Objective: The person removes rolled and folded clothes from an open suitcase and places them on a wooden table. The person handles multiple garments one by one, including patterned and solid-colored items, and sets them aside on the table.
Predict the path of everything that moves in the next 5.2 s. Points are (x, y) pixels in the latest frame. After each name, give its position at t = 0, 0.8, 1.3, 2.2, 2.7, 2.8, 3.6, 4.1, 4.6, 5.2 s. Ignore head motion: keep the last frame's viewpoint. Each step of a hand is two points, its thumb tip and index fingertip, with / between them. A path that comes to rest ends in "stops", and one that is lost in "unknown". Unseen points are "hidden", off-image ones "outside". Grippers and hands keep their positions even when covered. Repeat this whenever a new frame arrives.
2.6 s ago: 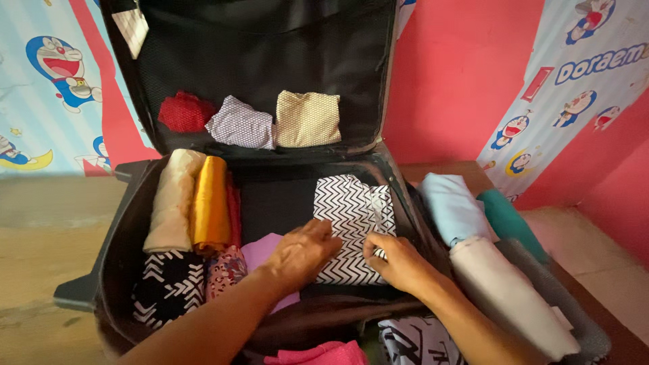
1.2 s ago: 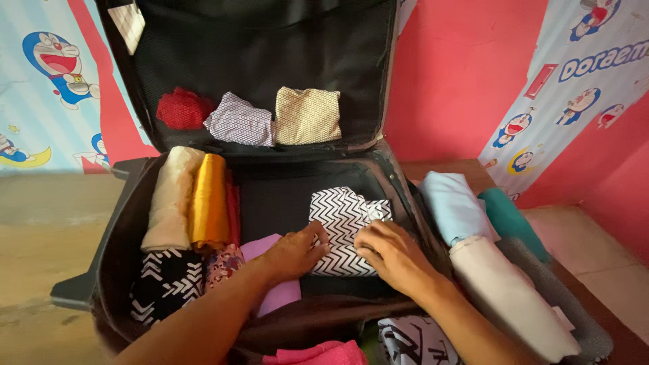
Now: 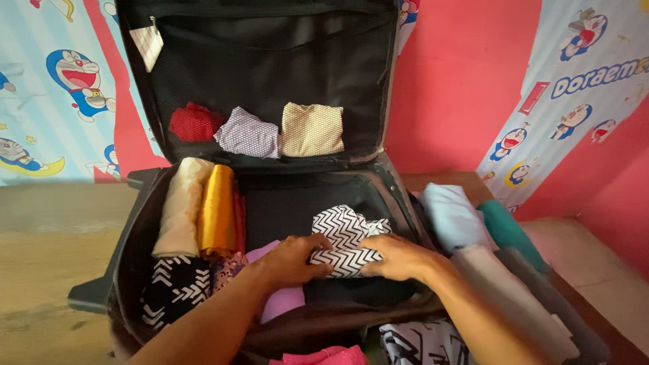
black-and-white zigzag cloth: (348, 243) (341, 247) (341, 244) (335, 250) (338, 222) (337, 205) (340, 180) stops
left hand: (329, 273)/(329, 249) (326, 248)/(317, 237) (328, 250)/(316, 229) (326, 259)/(315, 234) (324, 238)/(319, 204) (325, 222)/(320, 189) (331, 182)/(312, 171) (319, 190)/(325, 171) (321, 194)/(326, 169) (317, 185)/(327, 164)
right hand: (365, 274)/(359, 248) (349, 257)/(349, 239) (345, 241)/(340, 223) (337, 272)/(333, 238) (345, 238)/(337, 209) (346, 221)/(337, 193) (354, 193)/(348, 167) (357, 179)/(352, 157) (357, 186)/(349, 163) (355, 190)/(349, 165)

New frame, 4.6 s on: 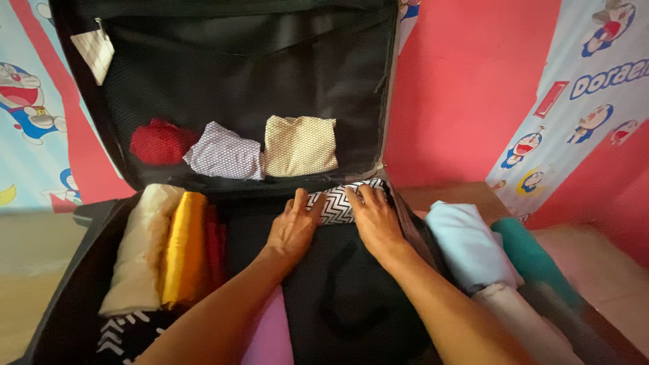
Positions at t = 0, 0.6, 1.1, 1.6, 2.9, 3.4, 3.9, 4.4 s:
black-and-white zigzag cloth: (343, 202) (345, 206) (343, 207) (347, 207) (340, 211) (350, 220) stops
golden yellow satin cloth: (186, 248) (186, 248) (186, 248) (186, 248) (186, 248) (198, 245) (231, 246) (326, 292)
left hand: (318, 223)/(323, 194) (313, 212)/(324, 188) (308, 244)/(320, 202) (323, 242)/(321, 195) (282, 265)/(288, 228) (201, 277)/(158, 229) (215, 286)/(195, 253) (305, 330)/(303, 292)
right hand: (359, 212)/(350, 187) (358, 217)/(350, 188) (369, 222)/(359, 189) (380, 210)/(358, 183) (365, 237)/(347, 190) (285, 303)/(255, 262) (285, 291)/(261, 223) (350, 310)/(345, 287)

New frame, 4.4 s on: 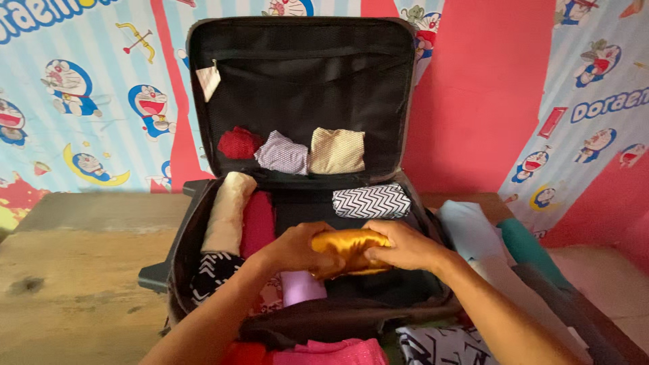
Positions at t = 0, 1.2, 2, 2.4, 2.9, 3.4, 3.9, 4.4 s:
golden yellow satin cloth: (350, 250) (353, 263) (360, 221) (366, 255) (368, 262) (369, 263) (365, 260) (369, 237)
left hand: (335, 261)/(334, 242) (325, 246)/(328, 231) (336, 244)/(350, 226) (346, 281)/(344, 268) (347, 261)/(342, 246) (361, 278)/(359, 248) (359, 267)/(355, 250) (355, 251)/(359, 230)
right hand: (367, 255)/(364, 242) (373, 283)/(351, 260) (388, 238)/(370, 215) (378, 280)/(375, 263) (376, 253)/(385, 247) (377, 251)/(387, 250) (371, 279)/(365, 246) (388, 247)/(376, 226)

